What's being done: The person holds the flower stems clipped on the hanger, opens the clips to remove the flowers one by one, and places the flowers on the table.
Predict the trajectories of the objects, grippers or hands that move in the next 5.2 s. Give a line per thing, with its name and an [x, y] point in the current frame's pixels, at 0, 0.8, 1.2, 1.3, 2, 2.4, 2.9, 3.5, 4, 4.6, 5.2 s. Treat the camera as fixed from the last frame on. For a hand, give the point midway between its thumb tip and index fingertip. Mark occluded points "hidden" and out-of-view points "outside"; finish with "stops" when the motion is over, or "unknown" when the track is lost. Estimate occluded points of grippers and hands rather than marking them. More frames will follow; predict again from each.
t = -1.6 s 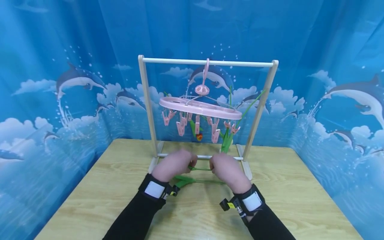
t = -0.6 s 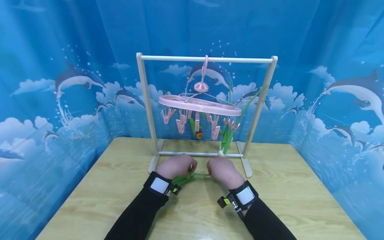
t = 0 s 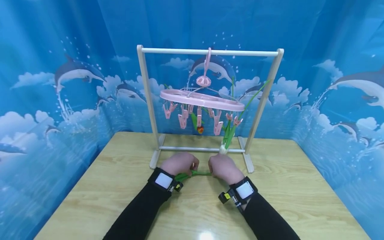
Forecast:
left hand: [191, 175] [191, 175] [191, 176] [192, 174] [211, 132] [211, 107] [205, 104] [200, 113] [202, 122] [199, 121] [206, 123]
right hand: [214, 173] [215, 173] [214, 172] [213, 172] [212, 168] [202, 173] [199, 160] [220, 128] [230, 119] [226, 121] [219, 124]

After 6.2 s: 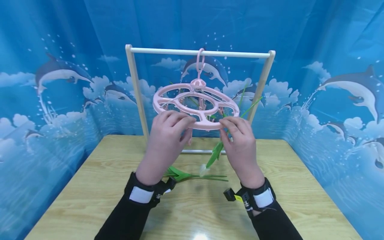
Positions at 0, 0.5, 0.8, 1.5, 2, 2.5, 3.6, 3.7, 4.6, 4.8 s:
pink round clip hanger: [196, 105] [196, 105] [195, 105] [195, 106] [193, 106] [189, 105] [189, 104] [189, 105] [180, 105] [188, 107]
left hand: [193, 124] [200, 127] [196, 128] [191, 128] [194, 127] [184, 124] [194, 128] [193, 127] [186, 124] [186, 126]
right hand: [219, 124] [212, 126] [221, 122] [226, 120] [221, 122] [220, 122] [211, 126] [213, 125] [208, 125] [213, 123]

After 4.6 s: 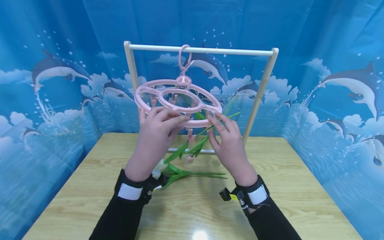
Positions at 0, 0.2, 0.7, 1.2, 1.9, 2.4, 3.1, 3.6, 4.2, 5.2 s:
pink round clip hanger: [179, 103] [188, 105] [196, 104] [194, 103] [188, 102] [187, 103] [190, 105] [190, 102] stops
white tulip: [187, 143] [187, 143] [187, 143] [188, 135] [193, 144] [195, 148] [195, 149] [194, 150] [187, 142] [187, 139]
left hand: [185, 122] [186, 124] [184, 120] [186, 138] [193, 148] [197, 148] [200, 148] [195, 152] [188, 144] [186, 142]
right hand: [208, 123] [213, 121] [226, 116] [226, 116] [207, 135] [204, 135] [207, 138] [209, 135] [211, 136] [213, 141]

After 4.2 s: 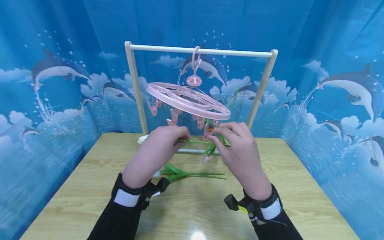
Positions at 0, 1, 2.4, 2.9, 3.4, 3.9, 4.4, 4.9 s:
white tulip: [187, 141] [187, 139] [188, 144] [189, 147] [189, 147] [189, 148] [190, 151] [190, 152]
left hand: [188, 144] [186, 142] [186, 144] [189, 142] [187, 142] [186, 145] [185, 151] [183, 152]
right hand: [210, 136] [212, 142] [212, 146] [212, 149] [211, 150] [211, 150] [210, 153] [210, 155]

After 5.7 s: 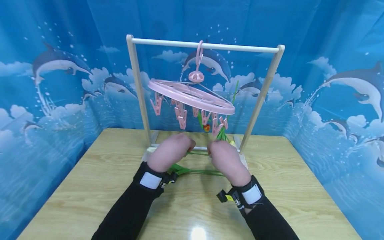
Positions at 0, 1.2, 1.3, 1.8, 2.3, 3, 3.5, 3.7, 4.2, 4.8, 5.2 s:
white tulip: [191, 153] [191, 157] [191, 157] [191, 159] [191, 160] [190, 166] [190, 168] stops
left hand: [185, 152] [185, 156] [184, 157] [182, 158] [183, 161] stops
right hand: [209, 155] [208, 158] [208, 158] [207, 159] [207, 162] [205, 166] stops

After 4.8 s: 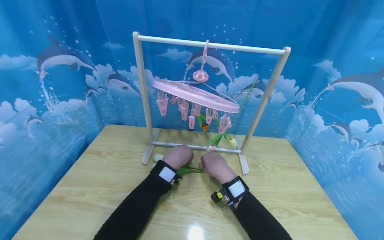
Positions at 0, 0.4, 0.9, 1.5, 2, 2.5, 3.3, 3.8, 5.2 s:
pink round clip hanger: [196, 97] [196, 97] [196, 97] [196, 97] [197, 97] [202, 98] [204, 99] [206, 101] [208, 101]
left hand: [184, 161] [184, 161] [201, 159] [195, 109] [193, 109] [202, 118] [190, 112] [203, 121] [193, 114]
right hand: [203, 166] [204, 167] [200, 159] [199, 154] [199, 149] [208, 118] [219, 116] [217, 121] [221, 117]

